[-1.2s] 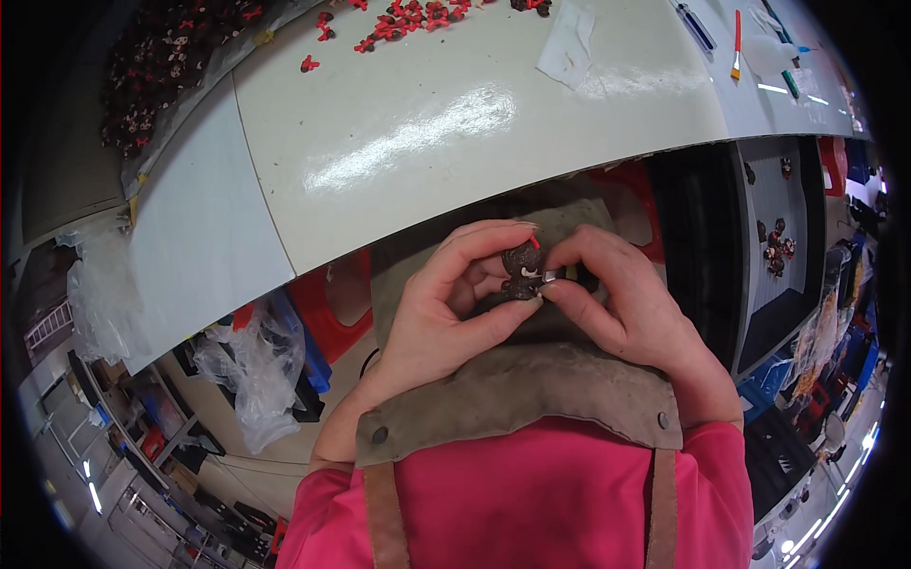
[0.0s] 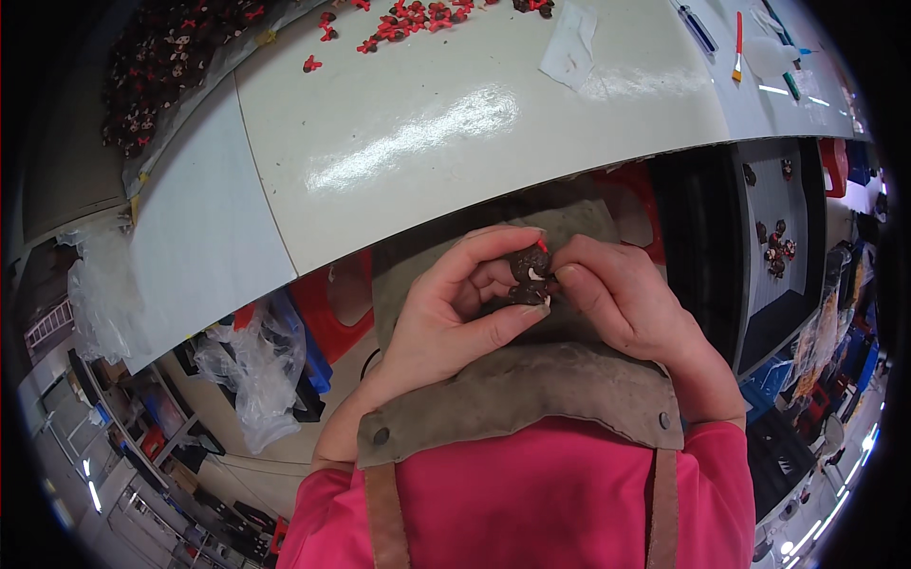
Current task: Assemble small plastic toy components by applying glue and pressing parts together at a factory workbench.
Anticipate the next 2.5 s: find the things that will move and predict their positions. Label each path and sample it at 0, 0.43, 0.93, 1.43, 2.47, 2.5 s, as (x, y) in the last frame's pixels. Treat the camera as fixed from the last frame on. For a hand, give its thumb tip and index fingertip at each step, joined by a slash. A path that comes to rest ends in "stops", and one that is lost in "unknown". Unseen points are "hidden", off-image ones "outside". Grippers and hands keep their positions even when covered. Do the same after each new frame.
right hand: (569, 269)/(562, 276) (570, 267)/(564, 278) (569, 266)/(564, 277) (570, 268)/(566, 276) (581, 274)/(579, 286) (581, 275)/(580, 284)

